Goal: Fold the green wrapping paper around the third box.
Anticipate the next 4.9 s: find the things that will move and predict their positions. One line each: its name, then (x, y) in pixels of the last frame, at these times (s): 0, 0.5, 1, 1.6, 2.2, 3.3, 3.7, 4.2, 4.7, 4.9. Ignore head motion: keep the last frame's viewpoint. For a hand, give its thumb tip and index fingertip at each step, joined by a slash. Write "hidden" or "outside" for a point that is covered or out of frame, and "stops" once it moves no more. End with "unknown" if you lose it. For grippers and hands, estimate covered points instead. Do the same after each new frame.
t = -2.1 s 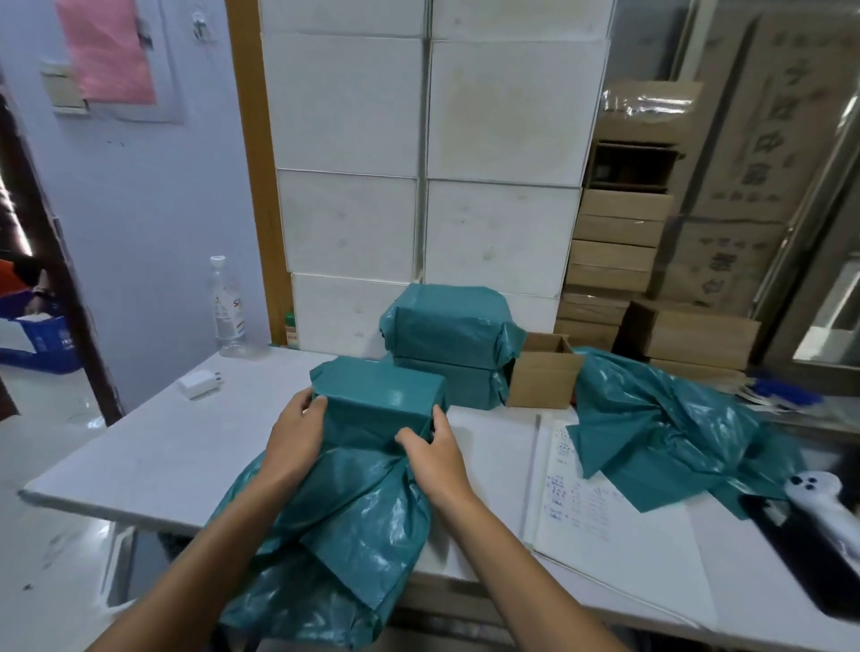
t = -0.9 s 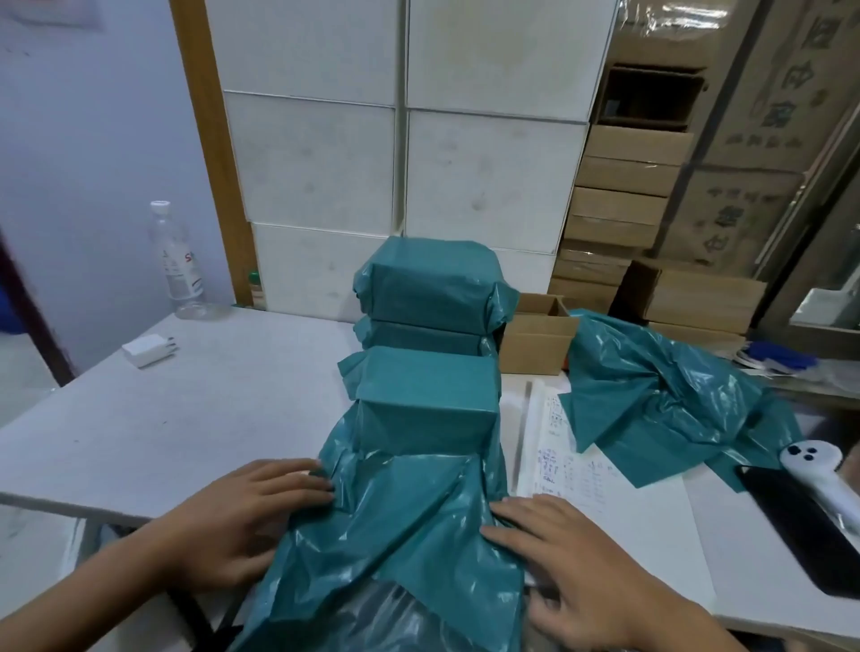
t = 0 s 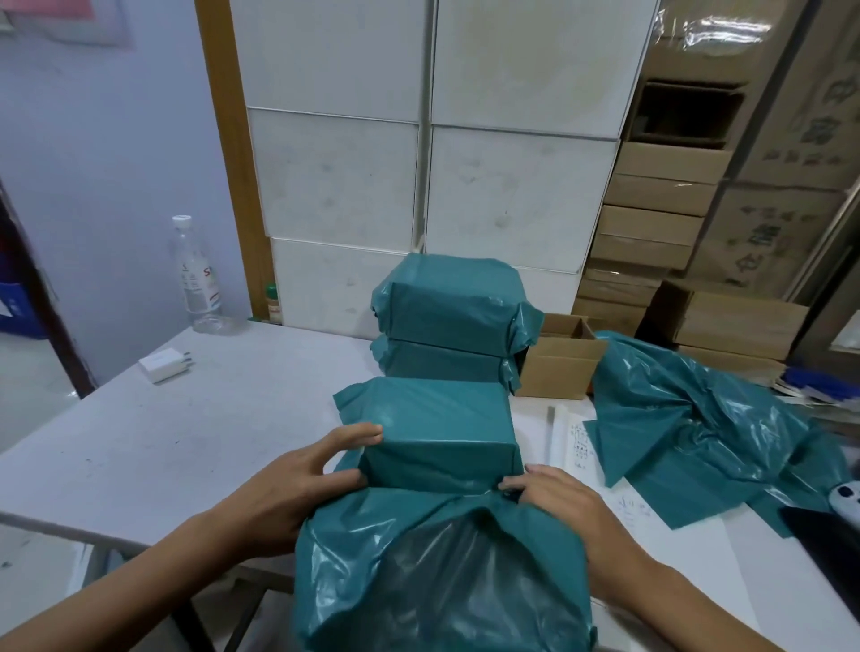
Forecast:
box wrapped in green plastic: (434, 444) (436, 439) (439, 433) (436, 438) (426, 455) (427, 457) (426, 457) (421, 458) (422, 464) (422, 465)
left hand: (364, 506)/(372, 483) (366, 447)/(393, 435) (360, 383)/(376, 384) (375, 371)/(389, 375) (362, 376)/(354, 398) (380, 351)/(381, 337) (435, 413)/(436, 393) (427, 400)/(416, 409) (384, 393)/(370, 416) (377, 393)/(374, 411)
right hand: (517, 514)/(509, 503) (506, 458)/(490, 452) (512, 389)/(504, 415) (518, 390)/(506, 413) (522, 401)/(528, 391) (532, 378)/(528, 374) (445, 407)/(444, 396) (441, 407)/(453, 410) (468, 408)/(464, 421) (472, 406)/(460, 416)

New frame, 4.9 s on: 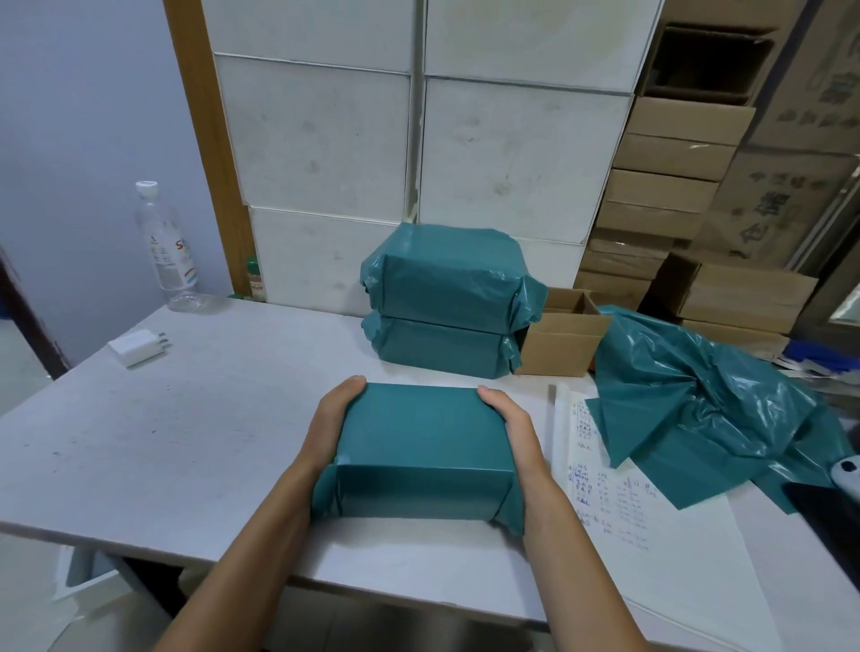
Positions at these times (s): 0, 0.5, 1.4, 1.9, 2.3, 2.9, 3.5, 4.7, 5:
box wrapped in green plastic: (421, 452) (420, 454) (416, 449) (415, 446) (416, 452) (412, 460) (410, 453) (412, 466) (425, 411)
left hand: (371, 376)/(368, 395) (363, 380)/(371, 393) (346, 360)/(365, 340) (351, 398)/(369, 374) (356, 408)/(374, 387) (425, 408)/(428, 385) (378, 383)/(388, 401) (364, 387)/(361, 407) (367, 333)/(376, 346)
right hand: (473, 389)/(459, 398) (476, 392)/(466, 401) (511, 375)/(501, 353) (483, 420)/(481, 387) (483, 413)/(479, 401) (433, 404)/(429, 383) (452, 398)/(445, 390) (468, 401)/(456, 410) (487, 352)/(473, 357)

